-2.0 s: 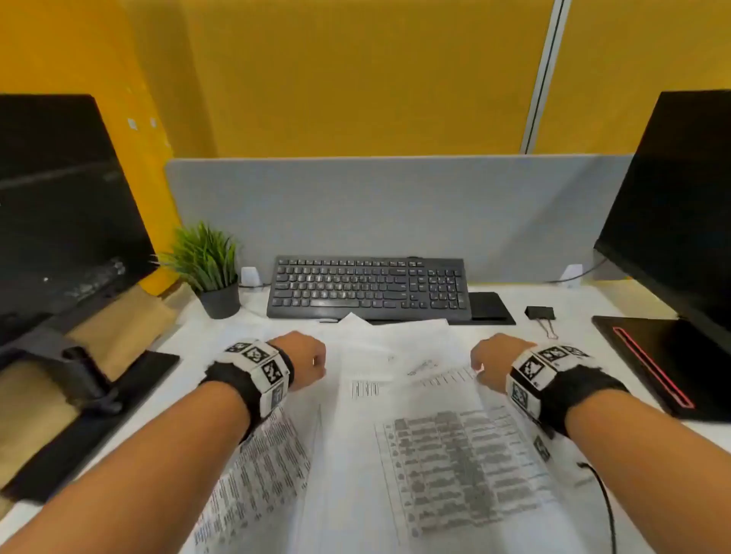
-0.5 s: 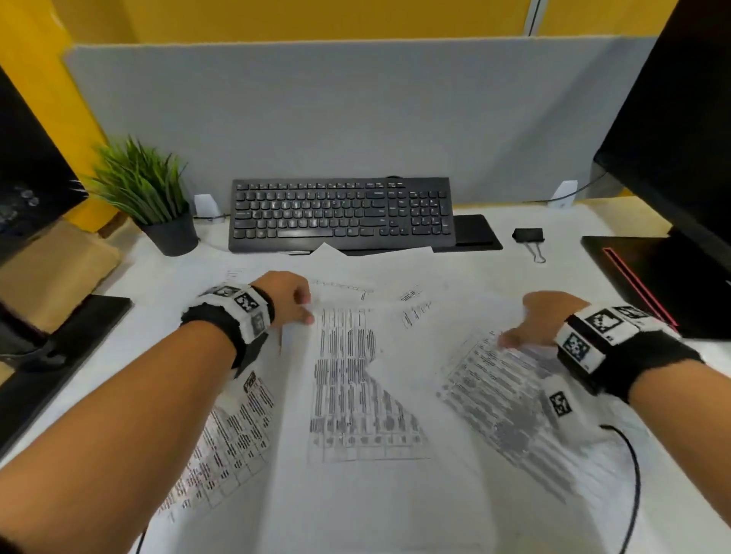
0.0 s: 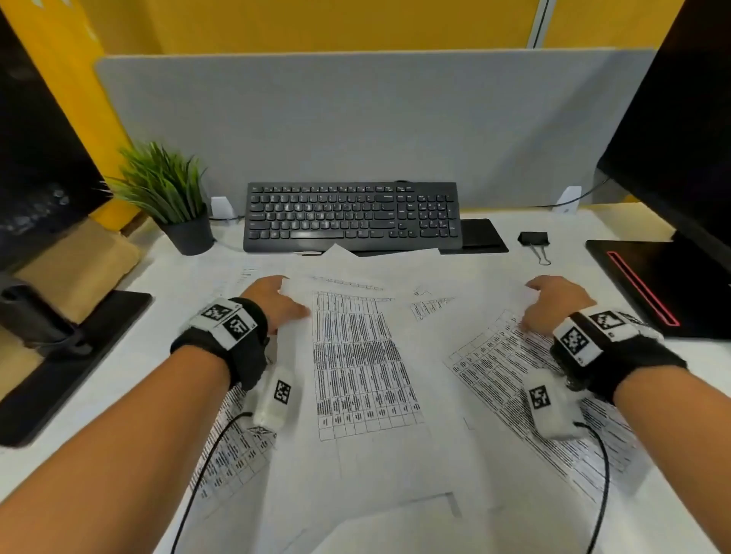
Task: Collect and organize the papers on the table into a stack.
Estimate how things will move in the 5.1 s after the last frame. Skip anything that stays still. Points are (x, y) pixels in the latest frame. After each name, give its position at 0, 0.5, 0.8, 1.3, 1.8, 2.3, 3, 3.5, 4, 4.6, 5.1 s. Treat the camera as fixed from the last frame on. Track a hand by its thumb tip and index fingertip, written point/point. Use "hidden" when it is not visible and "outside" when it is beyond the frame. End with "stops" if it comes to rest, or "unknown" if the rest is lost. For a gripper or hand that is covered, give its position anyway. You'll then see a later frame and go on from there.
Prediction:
stack of printed papers: (363, 371) (416, 306) (400, 277) (375, 167) (338, 221) (317, 228) (342, 256) (338, 267) (317, 194) (90, 233) (26, 263)
printed paper sheet: hidden hidden hidden (238, 466) (238, 466) (238, 466) (238, 466) (238, 466) (238, 466) (197, 449) (221, 425)
left hand: (312, 308)/(304, 292) (316, 251)/(325, 240) (319, 245)/(322, 239) (289, 230)/(264, 190) (240, 172)/(236, 148) (222, 206)/(201, 171) (246, 266)/(232, 232) (288, 232)/(273, 201) (258, 246)/(232, 217) (13, 250)/outside outside
right hand: (524, 321)/(528, 286) (462, 254)/(459, 248) (446, 232)/(446, 226) (439, 163)/(455, 131) (430, 152)/(451, 98) (406, 215)/(440, 170) (472, 212)/(489, 186) (389, 225)/(373, 204) (393, 222)/(417, 200) (272, 386)/(299, 346) (324, 367)/(325, 356)

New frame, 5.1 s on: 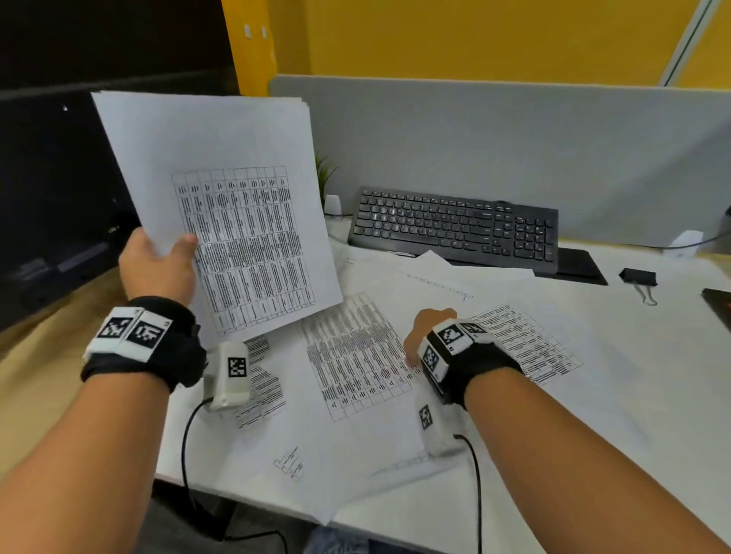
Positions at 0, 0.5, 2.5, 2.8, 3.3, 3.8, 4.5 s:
stack of printed papers: (223, 217) (290, 240) (333, 252) (362, 248) (440, 293) (300, 217) (260, 232)
printed paper sheet: (356, 360) (459, 130) hidden hidden hidden hidden hidden
printed paper sheet: (528, 345) (528, 345) (525, 326) (560, 127) (464, 295) hidden hidden
printed paper sheet: hidden (377, 344) (377, 344) (377, 344) (377, 344) (377, 344) (372, 315)
left hand: (189, 230)/(173, 223) (243, 242)/(237, 230) (296, 270)/(287, 257) (321, 264)/(315, 248) (376, 254)/(385, 255) (276, 244)/(261, 236) (235, 258)/(219, 250)
right hand: (417, 350)/(416, 342) (508, 179)/(502, 156) (601, 286)/(640, 249) (525, 180)/(503, 97) (505, 236)/(523, 206) (481, 269)/(480, 262) (440, 307)/(446, 302)

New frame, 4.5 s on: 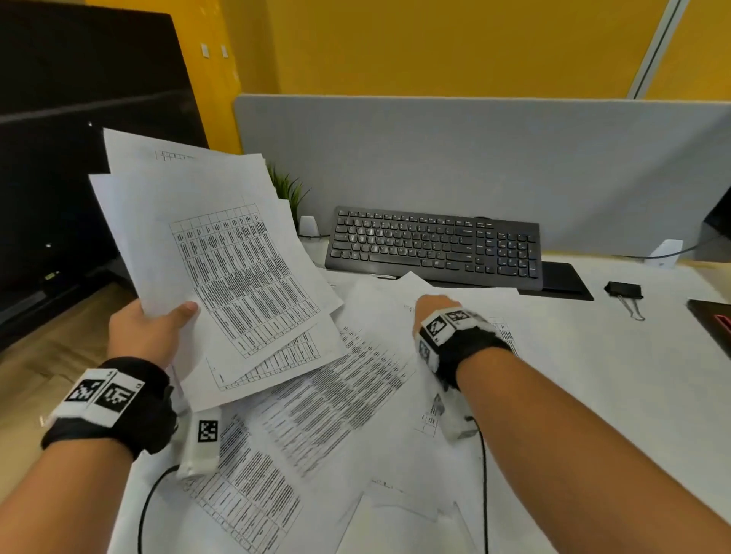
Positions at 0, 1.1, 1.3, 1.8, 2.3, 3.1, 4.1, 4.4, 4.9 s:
stack of printed papers: (223, 268) (432, 293) (461, 305) (449, 234) (473, 223) (455, 278) (450, 274) (457, 323) (448, 317)
printed paper sheet: (337, 394) (464, 309) (499, 317) hidden hidden hidden hidden hidden hidden
left hand: (195, 300)/(177, 291) (363, 303)/(363, 307) (386, 275)/(412, 290) (388, 260)/(385, 234) (416, 248)/(401, 224) (394, 249)/(378, 225) (357, 258)/(346, 231) (366, 300)/(353, 276) (353, 295)/(346, 278)
right hand: (424, 338)/(430, 332) (470, 169)/(468, 142) (519, 183)/(517, 161) (619, 146)/outside (525, 232)/(556, 206) (537, 270)/(559, 239) (589, 259)/(660, 218) (567, 314)/(571, 284) (544, 319)/(555, 293)

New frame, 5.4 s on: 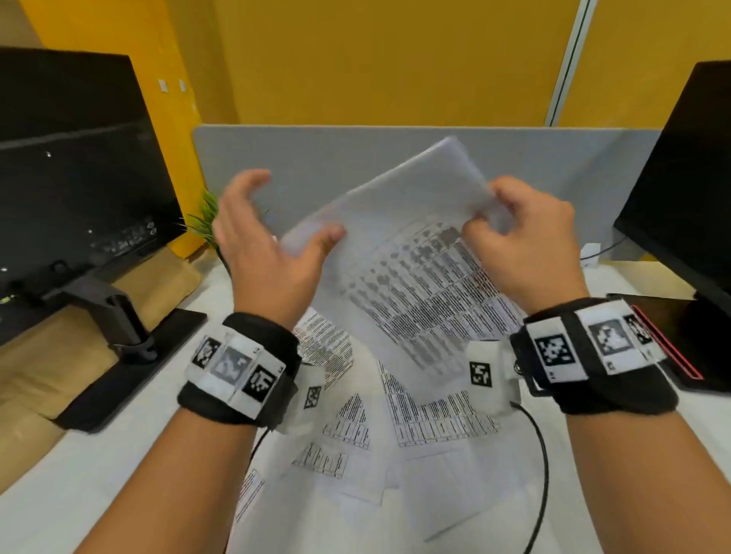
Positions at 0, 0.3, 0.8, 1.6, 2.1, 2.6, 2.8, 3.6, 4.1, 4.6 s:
stack of printed papers: (411, 274) (398, 224) (381, 247) (203, 243) (160, 250) (121, 269) (137, 272) (242, 273) (293, 289) (194, 290)
printed paper sheet: (434, 417) (434, 417) (434, 417) (435, 382) (403, 237) (304, 359) (301, 362) (311, 241) (293, 278) hidden
printed paper sheet: hidden hidden hidden hidden (413, 364) (413, 364) (413, 364) (413, 364) (413, 364) (414, 381)
left hand: (340, 222)/(279, 179) (337, 231)/(325, 212) (328, 273)/(319, 254) (184, 265)/(164, 250) (150, 272)/(130, 256) (105, 290)/(79, 279) (114, 291)/(90, 278) (237, 287)/(236, 280) (245, 301)/(229, 286) (158, 305)/(140, 297)
right hand: (471, 216)/(468, 212) (484, 219)/(486, 210) (448, 279)/(450, 251) (469, 362)/(484, 348) (487, 220)/(491, 206) (364, 346)/(390, 333) (357, 344)/(385, 322) (362, 213)/(363, 194) (361, 243)/(385, 225) (398, 371)/(366, 329)

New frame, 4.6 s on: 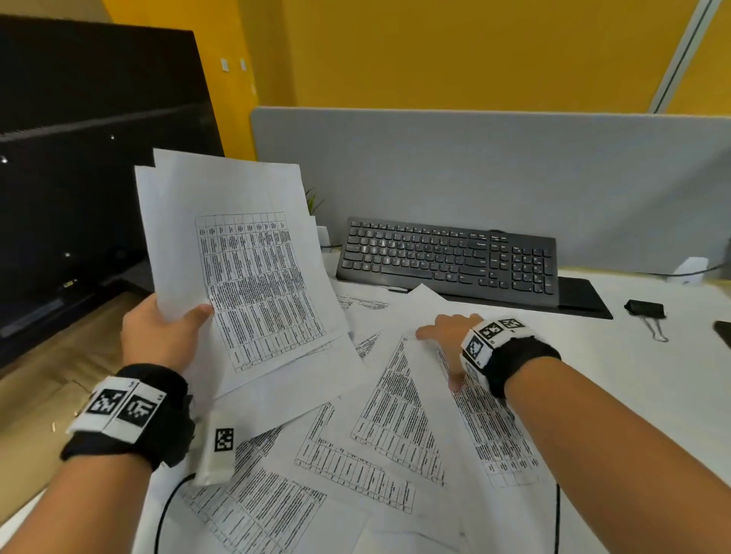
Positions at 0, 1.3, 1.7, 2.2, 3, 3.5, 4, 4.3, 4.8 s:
stack of printed papers: (246, 286) (393, 247) (448, 271) (479, 251) (467, 292) (459, 265) (443, 286) (447, 300) (453, 332)
left hand: (211, 300)/(193, 290) (345, 256)/(343, 237) (403, 275)/(396, 256) (409, 279)/(406, 261) (411, 265)/(389, 244) (400, 261)/(385, 238) (394, 244)/(289, 160) (348, 249)/(349, 225) (362, 309)/(364, 294)
right hand: (456, 390)/(419, 338) (423, 135)/(418, 84) (449, 153)/(443, 108) (544, 268)/(548, 251) (545, 291)/(564, 266) (531, 291)/(544, 267) (538, 273)/(530, 269) (601, 276)/(702, 228) (554, 327)/(559, 306)

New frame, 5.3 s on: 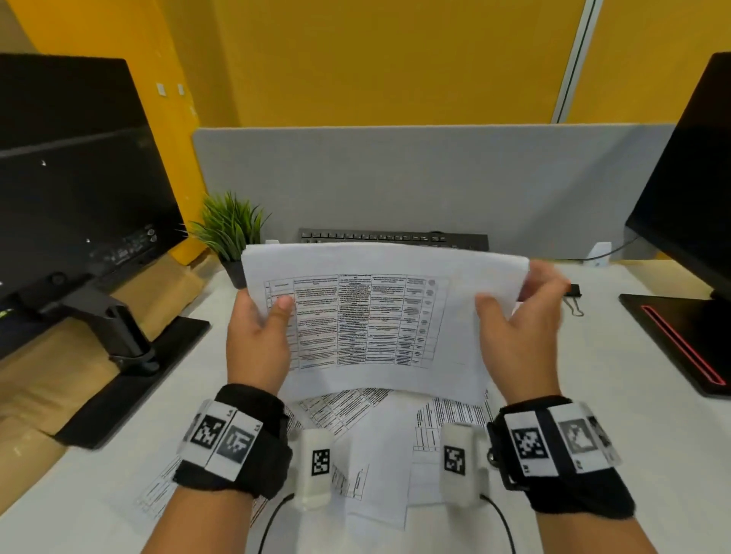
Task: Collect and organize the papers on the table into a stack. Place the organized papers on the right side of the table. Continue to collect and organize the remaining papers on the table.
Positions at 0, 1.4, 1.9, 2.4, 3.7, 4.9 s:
stack of printed papers: (383, 320) hidden hidden (661, 336) stops
printed paper sheet: (343, 409) (343, 409) (343, 409) (343, 409) (312, 418) (268, 309)
printed paper sheet: (440, 425) (440, 425) (440, 425) (440, 425) (439, 369) (341, 361)

